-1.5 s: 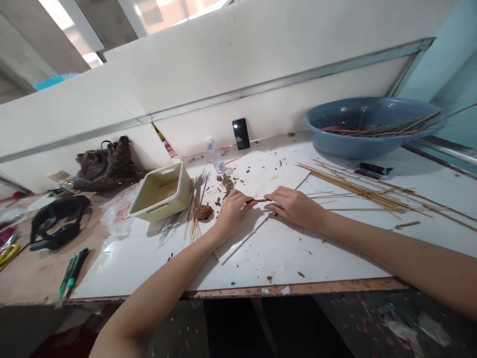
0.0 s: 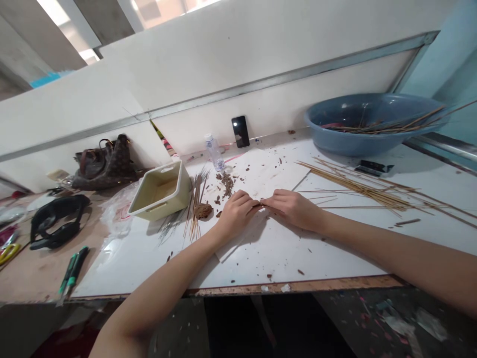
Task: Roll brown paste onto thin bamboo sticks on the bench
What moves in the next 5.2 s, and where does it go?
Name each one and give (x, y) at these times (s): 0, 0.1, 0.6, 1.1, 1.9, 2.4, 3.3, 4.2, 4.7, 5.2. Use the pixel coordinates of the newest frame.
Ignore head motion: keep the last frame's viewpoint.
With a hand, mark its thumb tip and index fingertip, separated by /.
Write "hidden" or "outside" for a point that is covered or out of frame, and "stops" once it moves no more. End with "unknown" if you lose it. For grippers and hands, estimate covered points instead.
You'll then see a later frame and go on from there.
left hand: (263, 207)/(262, 206) (263, 207)/(262, 207) (258, 203)/(258, 202) (256, 204)/(257, 203) (254, 201)/(255, 201) (254, 202)/(254, 197) (256, 202)/(256, 203) stops
right hand: (268, 209)/(259, 207) (269, 209)/(259, 207) (269, 205)/(262, 205) (266, 207)/(261, 202) (268, 203)/(262, 196) (269, 200)/(264, 201) (267, 203)/(264, 203) (269, 201)/(267, 204) (275, 201)/(274, 207) (274, 201)/(270, 204)

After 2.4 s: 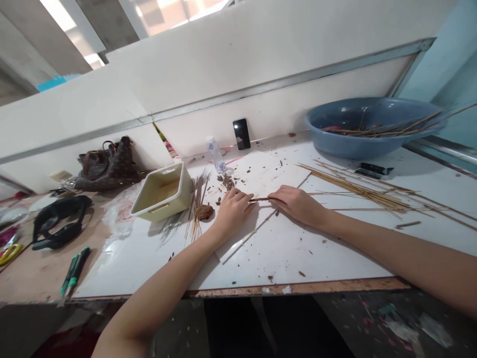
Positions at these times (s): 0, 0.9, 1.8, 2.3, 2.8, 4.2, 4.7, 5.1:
left hand: (256, 203)/(255, 198) (257, 204)/(257, 205) (255, 202)/(257, 204) (253, 201)/(255, 203) (254, 203)/(256, 204) (266, 210)/(264, 210) (263, 208)/(261, 212) (258, 205)/(260, 208)
right hand: (271, 202)/(265, 202) (269, 205)/(265, 204) (271, 202)/(268, 205) (276, 202)/(275, 209) (275, 202)/(271, 206) (268, 211)/(264, 214) (269, 208)/(267, 213) (275, 205)/(273, 210)

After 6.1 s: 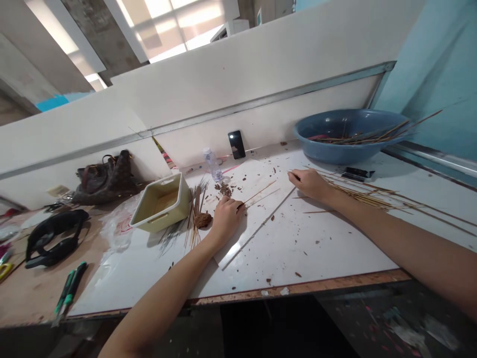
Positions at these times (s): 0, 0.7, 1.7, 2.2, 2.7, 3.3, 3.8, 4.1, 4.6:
thin bamboo stick coated with brown paste: (251, 198) (250, 196) (257, 204) (259, 204) (260, 207) stops
left hand: (243, 206)/(244, 209) (242, 205)/(243, 209) (252, 208)/(253, 211) (252, 209)/(253, 209) (256, 212)/(258, 208) (259, 213)/(261, 208) stops
right hand: (288, 175)/(296, 183) (284, 177)/(289, 185) (268, 207)/(258, 202) (268, 207)/(265, 207) (268, 208)/(263, 212) (264, 213)/(260, 213) (267, 211)/(261, 212) stops

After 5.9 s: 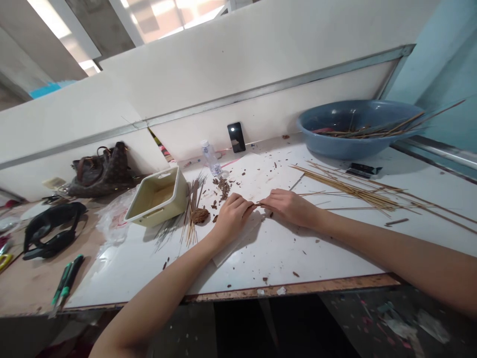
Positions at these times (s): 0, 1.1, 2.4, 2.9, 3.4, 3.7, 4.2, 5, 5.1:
thin bamboo stick coated with brown paste: (258, 205) (233, 227) (236, 230) (236, 234) (238, 237) (239, 237) (237, 235) stops
left hand: (256, 207)/(256, 208) (232, 237)/(225, 221) (240, 246)/(235, 226) (241, 255)/(236, 232) (243, 245)/(237, 224) (241, 248)/(236, 227) (242, 252)/(237, 231) (227, 239)/(229, 232) (228, 239)/(231, 234)
right hand: (266, 209)/(259, 209) (241, 242)/(236, 224) (256, 250)/(236, 227) (261, 255)/(239, 232) (252, 255)/(235, 228) (246, 253)/(236, 230) (248, 256)/(236, 234) (241, 236)/(238, 234) (238, 235)/(237, 235)

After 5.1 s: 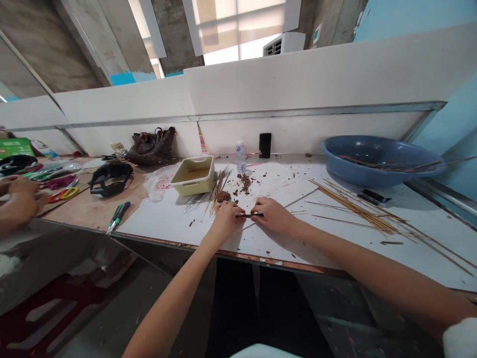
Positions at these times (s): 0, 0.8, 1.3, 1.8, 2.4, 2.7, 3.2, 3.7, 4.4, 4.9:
right hand: (252, 216)/(251, 216) (250, 218)/(247, 217) (248, 218)/(249, 220) (245, 217)/(247, 221) (253, 216)/(255, 222) (257, 213)/(255, 215) (255, 215)/(255, 219) (260, 214)/(259, 217) (264, 211)/(262, 215) (259, 211)/(257, 214)

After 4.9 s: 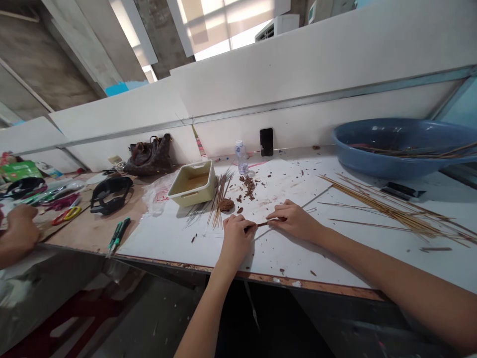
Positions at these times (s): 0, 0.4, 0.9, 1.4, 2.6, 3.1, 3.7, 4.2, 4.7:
left hand: (254, 226)/(258, 229) (255, 225)/(259, 228) (242, 228)/(245, 229) (242, 226)/(247, 231) (247, 229)/(249, 221) (255, 242)/(253, 221) (259, 246)/(253, 222) stops
right hand: (268, 220)/(266, 222) (265, 220)/(266, 225) (264, 222)/(265, 227) (261, 222)/(262, 229) (258, 231)/(255, 221) (257, 243)/(249, 220) (258, 246)/(251, 223) (256, 254)/(253, 224) (257, 253)/(253, 225)

